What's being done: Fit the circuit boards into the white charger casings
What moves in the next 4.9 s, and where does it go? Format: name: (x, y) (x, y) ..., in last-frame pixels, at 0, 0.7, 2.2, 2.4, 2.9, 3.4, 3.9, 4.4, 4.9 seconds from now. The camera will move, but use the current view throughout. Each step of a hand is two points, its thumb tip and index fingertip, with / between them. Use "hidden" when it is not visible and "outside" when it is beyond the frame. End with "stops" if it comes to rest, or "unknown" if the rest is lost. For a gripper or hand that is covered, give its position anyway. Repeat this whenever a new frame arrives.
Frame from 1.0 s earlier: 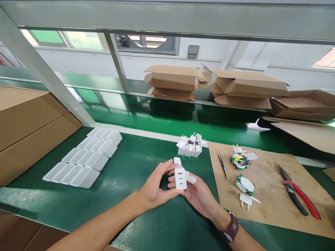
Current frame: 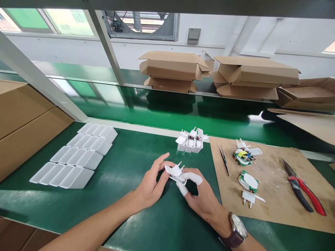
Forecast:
white charger with plug cap: (176, 174) (177, 171) (181, 168) (177, 173) (178, 177) (178, 169) (176, 172) (177, 173) (177, 174)
left hand: (167, 171)/(169, 154) (168, 172)/(170, 153) (180, 186)/(168, 152) (180, 185)/(169, 156) (183, 191)/(170, 157) (183, 195)/(166, 150) (182, 197)/(165, 149) (177, 198)/(162, 147) (178, 185)/(167, 154)
right hand: (184, 181)/(180, 176) (184, 181)/(177, 173) (187, 170)/(183, 161) (185, 170)/(178, 166) (182, 173)/(174, 169) (185, 176)/(180, 170) (187, 180)/(177, 178) (190, 181)/(177, 176) (187, 173)/(179, 168)

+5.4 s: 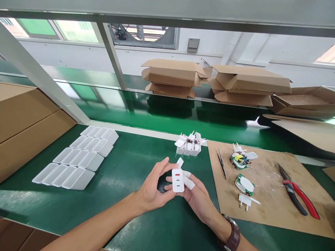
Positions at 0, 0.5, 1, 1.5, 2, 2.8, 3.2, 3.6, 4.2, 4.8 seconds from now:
white charger with plug cap: (178, 179) (179, 172) (179, 173) (185, 168) (180, 177) (180, 177) (178, 173) (177, 173) stops
left hand: (177, 187)/(167, 158) (181, 197)/(166, 154) (177, 198)/(161, 151) (176, 194)/(160, 151) (178, 186)/(167, 157) (175, 186)/(168, 158) (179, 193)/(167, 157) (171, 178)/(174, 166) (168, 176)/(171, 165) (177, 185)/(175, 177)
right hand: (184, 175)/(174, 171) (183, 178)/(181, 171) (187, 182)/(178, 176) (189, 179)/(182, 171) (188, 172)/(180, 168) (186, 174)/(177, 171) (184, 177)/(184, 171) (185, 178)/(185, 173) (183, 181)/(182, 167) (176, 184)/(178, 160)

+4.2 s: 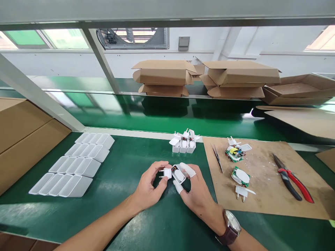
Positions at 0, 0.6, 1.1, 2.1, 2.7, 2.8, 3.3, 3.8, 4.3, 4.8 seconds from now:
white charger with plug cap: (176, 174) (174, 173) (170, 166) (165, 140) (168, 143) stops
white charger casing: (76, 186) (76, 186) (76, 186) (76, 186) (76, 186) (75, 187) (150, 171) (165, 173) (167, 175) (166, 171)
circuit board with plug cap: (241, 178) (241, 178) (241, 178) (241, 178) (241, 178) (241, 178) (241, 178) (238, 175) (190, 180) (184, 178)
left hand: (165, 175)/(168, 164) (175, 183)/(172, 175) (169, 171)/(165, 165) (167, 137)/(159, 129) (84, 166)/(77, 165) (81, 179)/(70, 181) (148, 180)/(145, 180) (170, 181)/(166, 177) (170, 184)/(171, 174) (167, 182)/(168, 157)
right hand: (181, 179)/(178, 165) (175, 183)/(175, 159) (172, 179)/(173, 157) (186, 156)/(189, 139) (180, 173)/(180, 157) (180, 175)/(179, 158) (187, 178)/(180, 162) (233, 177)/(233, 170) (195, 174)/(189, 163) (195, 183)/(183, 169)

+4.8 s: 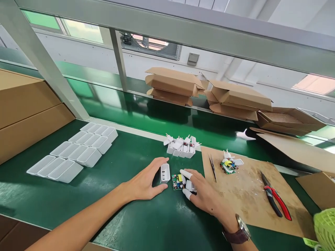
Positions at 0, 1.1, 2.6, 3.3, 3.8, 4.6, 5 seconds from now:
white charger casing: (165, 173) (165, 177) (167, 178) (171, 176) (173, 178) stops
circuit board with plug cap: (180, 182) (174, 179) (175, 182) (169, 173) (170, 175) (168, 178) (168, 177)
left hand: (164, 184)/(168, 159) (165, 181)/(172, 163) (166, 187)/(173, 162) (169, 182)/(169, 155) (171, 190)/(163, 152) (165, 181)/(165, 172) (164, 181)/(164, 172)
right hand: (189, 189)/(179, 173) (184, 190)/(181, 173) (177, 191)/(180, 172) (175, 181)/(168, 176) (176, 181)/(168, 179) (173, 185)/(168, 178) (173, 184)/(171, 177)

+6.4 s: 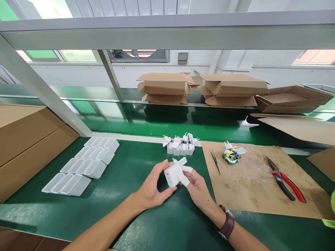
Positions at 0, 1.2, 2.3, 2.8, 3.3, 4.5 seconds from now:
white charger casing: (172, 176) (175, 178) (170, 181) (170, 182) (172, 187) (171, 208)
circuit board with plug cap: (177, 169) (173, 175) (168, 183) (169, 185) (172, 191) (177, 212)
red and black pliers: (284, 180) (284, 180) (284, 180) (280, 175) (246, 185) (208, 226)
left hand: (174, 186)/(166, 159) (166, 180)/(162, 158) (168, 188)/(167, 163) (171, 189)/(173, 174) (166, 192)/(176, 178) (170, 208)/(183, 194)
right hand: (179, 174)/(175, 169) (181, 182)/(177, 176) (207, 168)/(203, 157) (282, 180)/(285, 180) (241, 184)/(238, 183) (230, 227)/(213, 227)

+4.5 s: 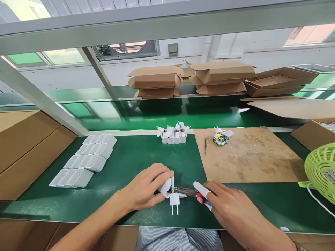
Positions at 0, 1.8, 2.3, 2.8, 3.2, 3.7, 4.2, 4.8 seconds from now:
white charger casing: (166, 186) (172, 203) (160, 167) (160, 168) (160, 169) (160, 165) (161, 160) (162, 162)
circuit board with plug cap: (173, 190) (184, 195) (170, 164) (169, 164) (169, 164) (173, 160) (173, 161) (170, 163)
red and black pliers: (199, 197) (219, 219) (256, 152) stops
left hand: (166, 188)/(176, 174) (184, 203)/(184, 184) (169, 170)/(168, 160) unknown
right hand: (219, 197)/(205, 198) (218, 216)/(226, 217) (255, 156)/(253, 154) (250, 152)/(249, 146) (175, 174)/(171, 151) (181, 167)/(172, 154) (183, 167)/(179, 152) (179, 171)/(172, 156)

